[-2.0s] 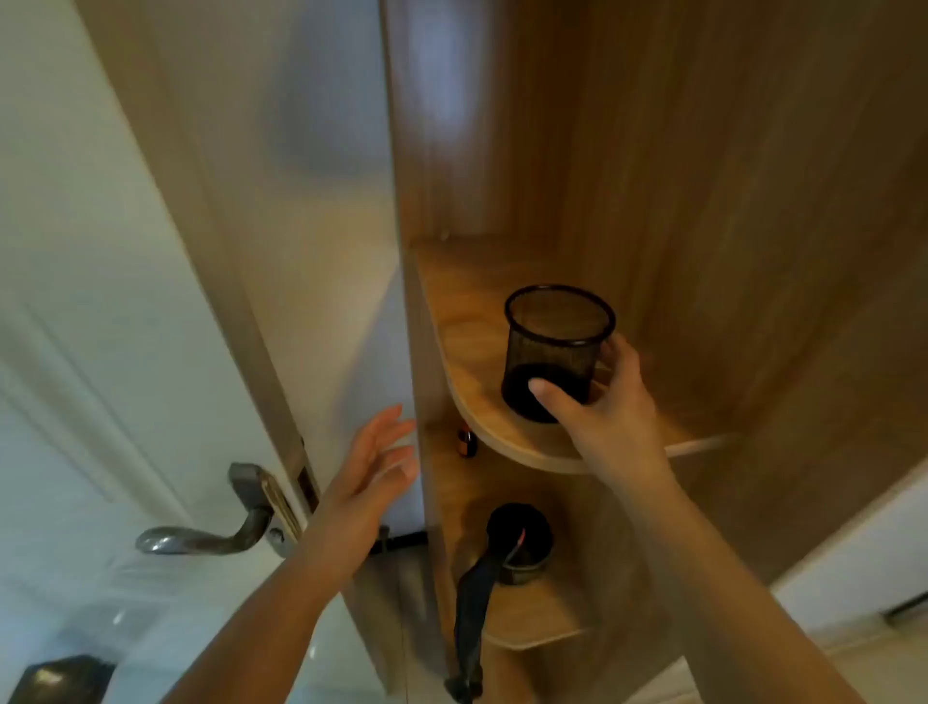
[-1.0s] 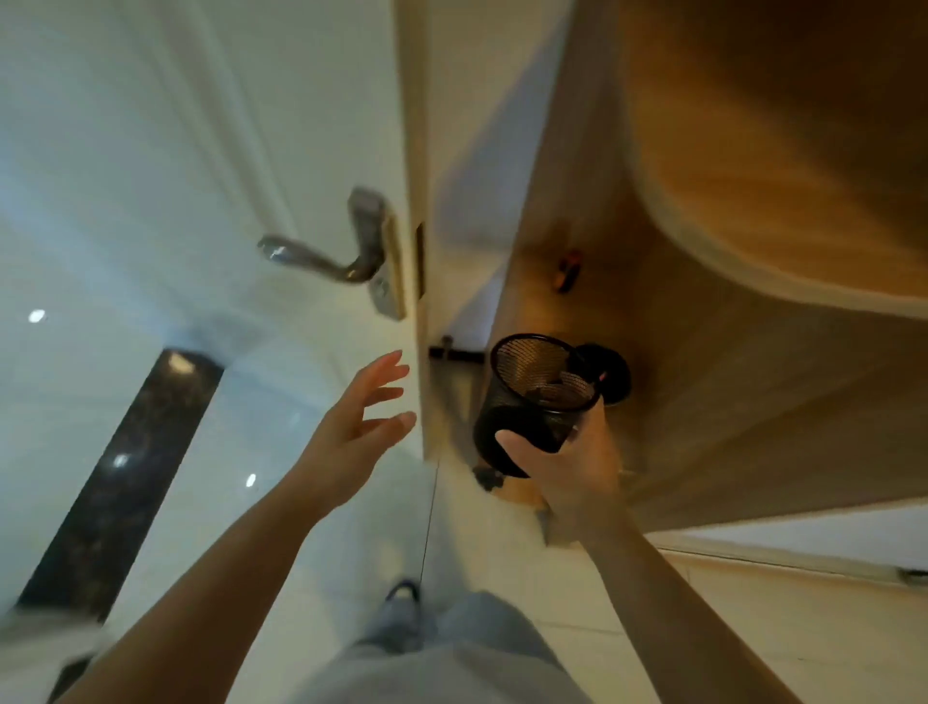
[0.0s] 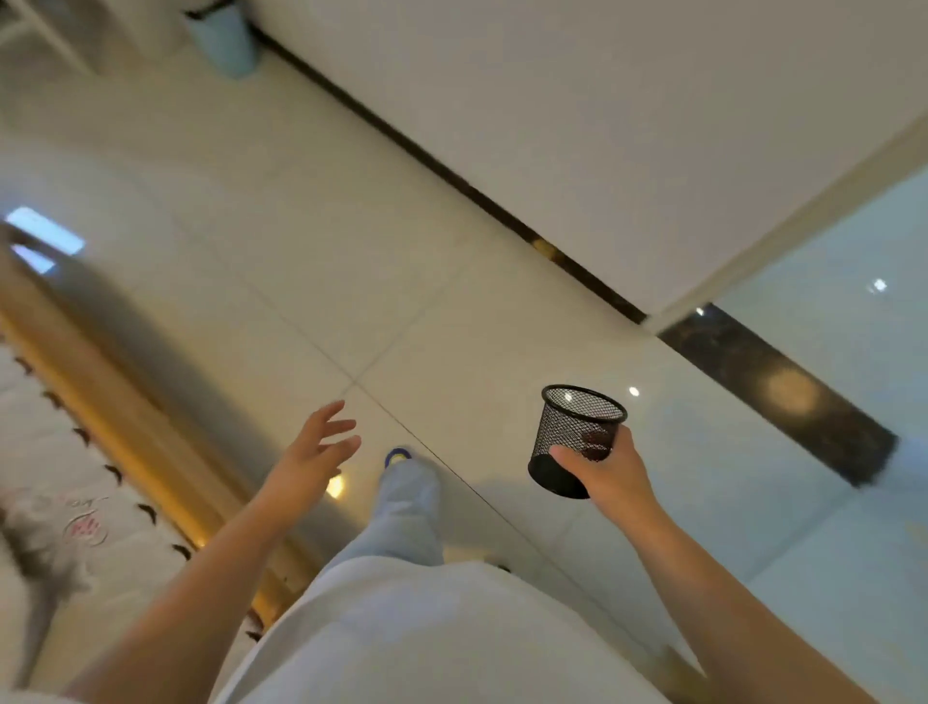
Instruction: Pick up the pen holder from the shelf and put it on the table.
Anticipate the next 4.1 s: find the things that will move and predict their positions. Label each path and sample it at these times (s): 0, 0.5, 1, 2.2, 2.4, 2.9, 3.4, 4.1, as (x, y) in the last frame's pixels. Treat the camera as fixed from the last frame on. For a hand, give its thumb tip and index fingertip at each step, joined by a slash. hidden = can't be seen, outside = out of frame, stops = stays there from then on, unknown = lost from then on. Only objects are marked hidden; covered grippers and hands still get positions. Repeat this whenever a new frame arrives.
black mesh pen holder: (576, 440) (312, 210) (172, 56) outside outside outside outside outside
left hand: (359, 439)/(349, 402) (141, 223)/(137, 207) (11, 142)/(6, 150) outside outside outside outside outside
right hand: (551, 450)/(585, 423) (309, 237)/(342, 211) (175, 83)/(205, 71) outside outside outside outside outside

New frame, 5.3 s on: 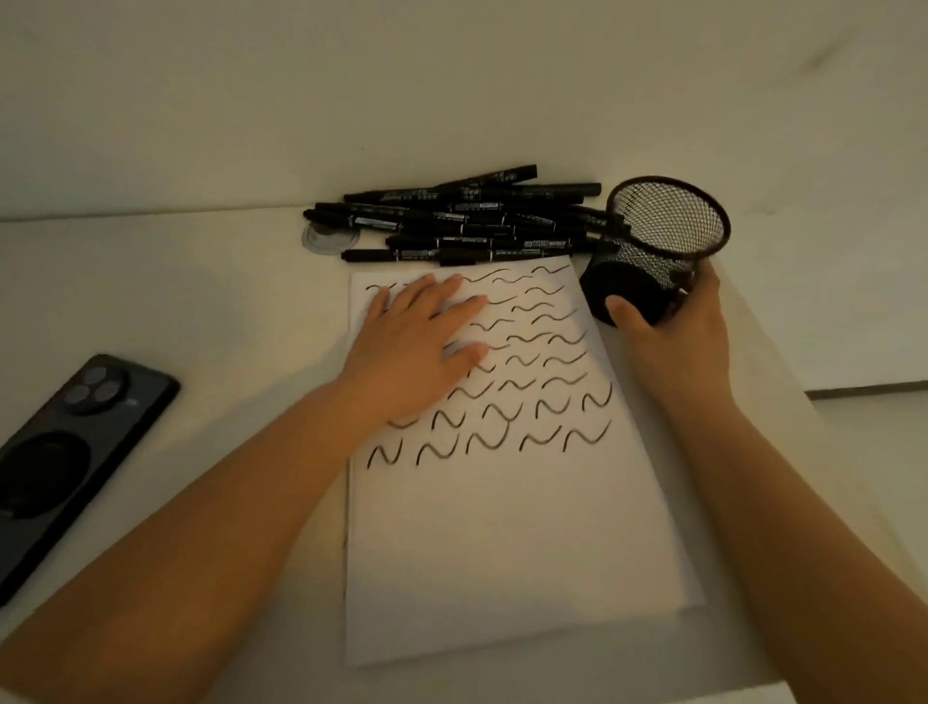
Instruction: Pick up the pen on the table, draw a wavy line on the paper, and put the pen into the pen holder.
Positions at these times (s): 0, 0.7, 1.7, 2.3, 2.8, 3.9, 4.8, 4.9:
black marker pen: hidden hidden (444, 184) (473, 334) (503, 456) (548, 368) (452, 437) (489, 417)
left hand: (480, 343)/(480, 289) (419, 387)/(428, 334) (416, 354)/(412, 296) (410, 355)/(415, 310) (448, 490)/(446, 491) (313, 412)/(326, 467) (357, 382)/(380, 396) (369, 393)/(389, 399)
right hand: (612, 297)/(687, 251) (555, 380)/(558, 322) (432, 187)/(442, 171) (506, 322)/(491, 326) (463, 422)/(452, 476) (472, 354)/(480, 391) (400, 441)/(417, 464) (426, 413)/(437, 435)

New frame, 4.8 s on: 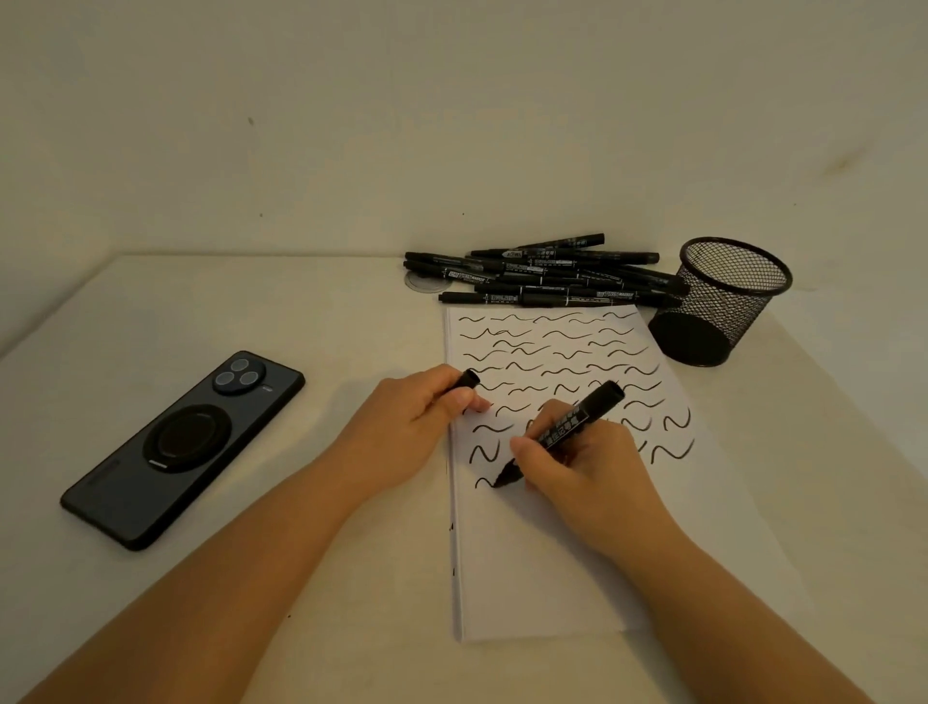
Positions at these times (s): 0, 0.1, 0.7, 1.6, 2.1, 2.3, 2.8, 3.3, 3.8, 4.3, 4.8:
black marker pen: (560, 433) (597, 412) (606, 404) (647, 443) (540, 384) (551, 383) (712, 206) (727, 262) (708, 282) (731, 285) (731, 285)
black marker pen: hidden hidden hidden hidden hidden hidden hidden (481, 270) (482, 273) (561, 238) (578, 371)
left hand: (468, 385)/(489, 398) (480, 394)/(494, 403) (503, 423)/(514, 416) (558, 451)/(548, 497) (481, 370)/(494, 387) (506, 347)/(512, 363) (499, 235)/(502, 235) (444, 256)/(447, 253) (450, 267)/(449, 260) (517, 254)/(519, 257) (532, 386)/(542, 368)
right hand: (512, 433)/(525, 457) (539, 407)/(547, 429) (562, 390)/(558, 402) (593, 417)/(611, 459) (624, 364)/(618, 391) (575, 398)/(575, 393) (711, 187)/(719, 169) (731, 240)/(766, 194) (726, 243)/(727, 226) (676, 251)/(675, 237) (629, 340)/(604, 358)

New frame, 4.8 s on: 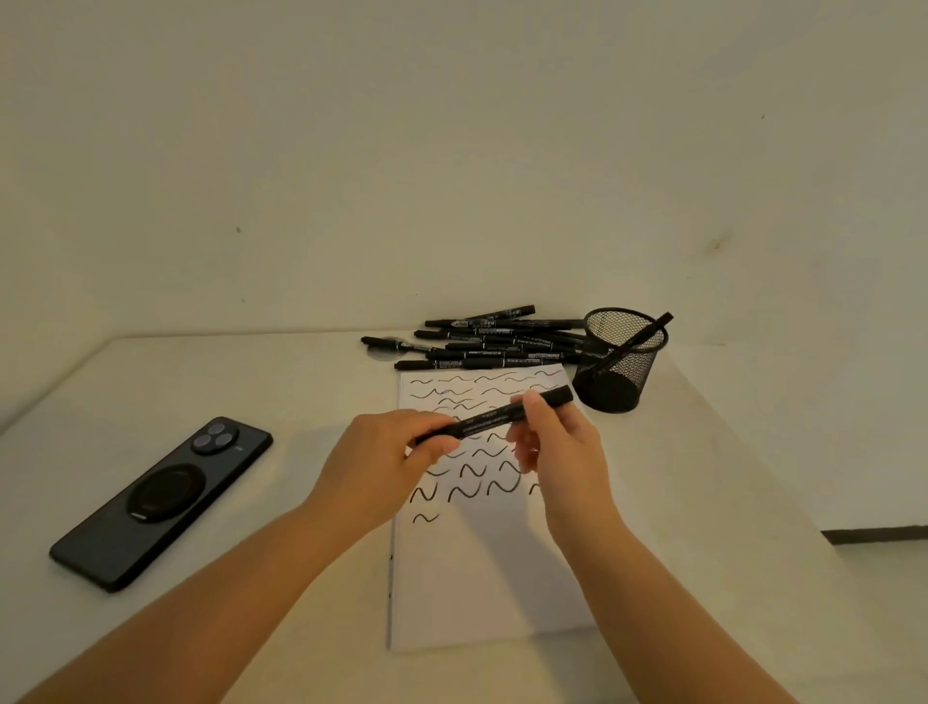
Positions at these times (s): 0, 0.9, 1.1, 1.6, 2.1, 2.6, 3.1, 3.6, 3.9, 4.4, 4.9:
black marker pen: (490, 418) (596, 415) (537, 450) (517, 484) (565, 456) (543, 466) (518, 475) (524, 480) (525, 485) (484, 464) (568, 331)
left hand: (454, 432)/(464, 418) (376, 466)/(391, 489) (412, 446)/(422, 460) (420, 461)/(428, 467) (434, 473)/(441, 475) (449, 489)/(454, 492) (452, 487)/(454, 495) (447, 491)/(461, 518) (447, 494)/(458, 527) (430, 446)/(440, 442) (494, 316)/(496, 324)
right hand: (526, 392)/(508, 406) (548, 405)/(544, 418) (486, 451)/(483, 449) (463, 481)/(471, 490) (512, 439)/(516, 455) (500, 450)/(498, 464) (485, 466)/(484, 473) (479, 468)/(478, 477) (481, 486)/(479, 481) (487, 466)/(480, 456) (555, 329)/(560, 319)

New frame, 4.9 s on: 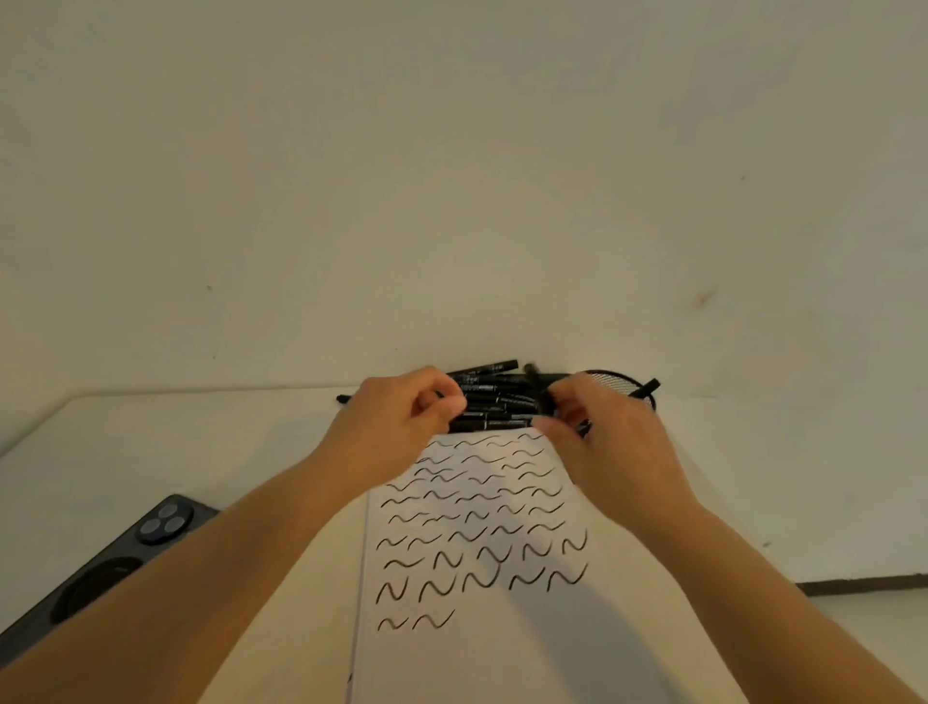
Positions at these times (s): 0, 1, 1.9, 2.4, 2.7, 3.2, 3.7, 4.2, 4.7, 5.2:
black marker pen: (548, 398) (605, 402) (618, 398) stops
black marker pen: hidden (451, 387) (498, 398) (506, 560) (514, 583) (526, 598) (525, 591) (609, 537) (528, 561) (573, 538)
left hand: (465, 396)/(466, 405) (424, 381)/(422, 381) (461, 414)/(466, 411) (450, 583)/(452, 579) (452, 618)/(449, 663) (470, 632)/(464, 690) (467, 610)/(440, 626) (383, 529)/(379, 584) (406, 536)/(414, 553) (422, 551)/(431, 553)
right hand: (530, 411)/(535, 398) (594, 386)/(605, 364) (578, 411)/(570, 416) (496, 522)/(478, 566) (500, 541)/(497, 590) (501, 557)/(508, 604) (512, 555)/(499, 601) (571, 510)/(559, 537) (494, 563)/(488, 578) (535, 526)/(529, 543)

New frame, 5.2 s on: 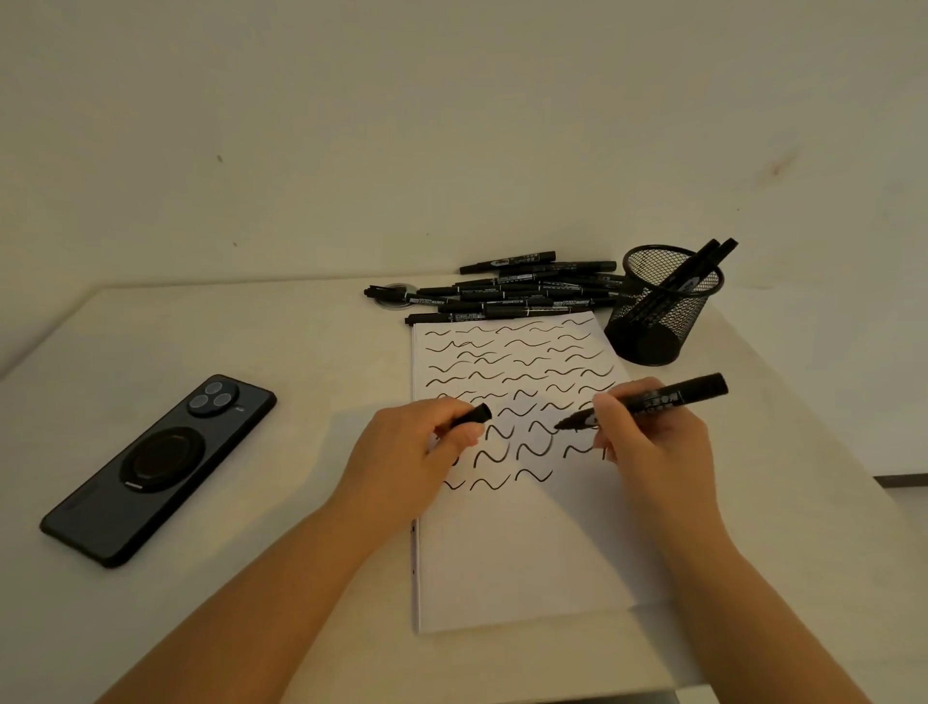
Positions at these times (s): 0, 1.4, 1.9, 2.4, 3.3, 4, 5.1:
black marker pen: (641, 402) (568, 435) (532, 407) (670, 249) (678, 257) (705, 248) (680, 272)
black marker pen: hidden hidden hidden hidden (518, 264) (538, 269) (614, 421)
left hand: (478, 420)/(485, 423) (503, 464)/(502, 508) (478, 401)/(483, 420) (565, 230)/(560, 273) (527, 269)/(521, 268) (529, 268)/(526, 264) (538, 436)/(553, 477)
right hand: (598, 393)/(593, 408) (549, 442)/(528, 443) (569, 415)/(568, 406) (633, 267)/(635, 253) (664, 257)/(659, 237) (686, 245)/(686, 219) (567, 397)/(570, 441)

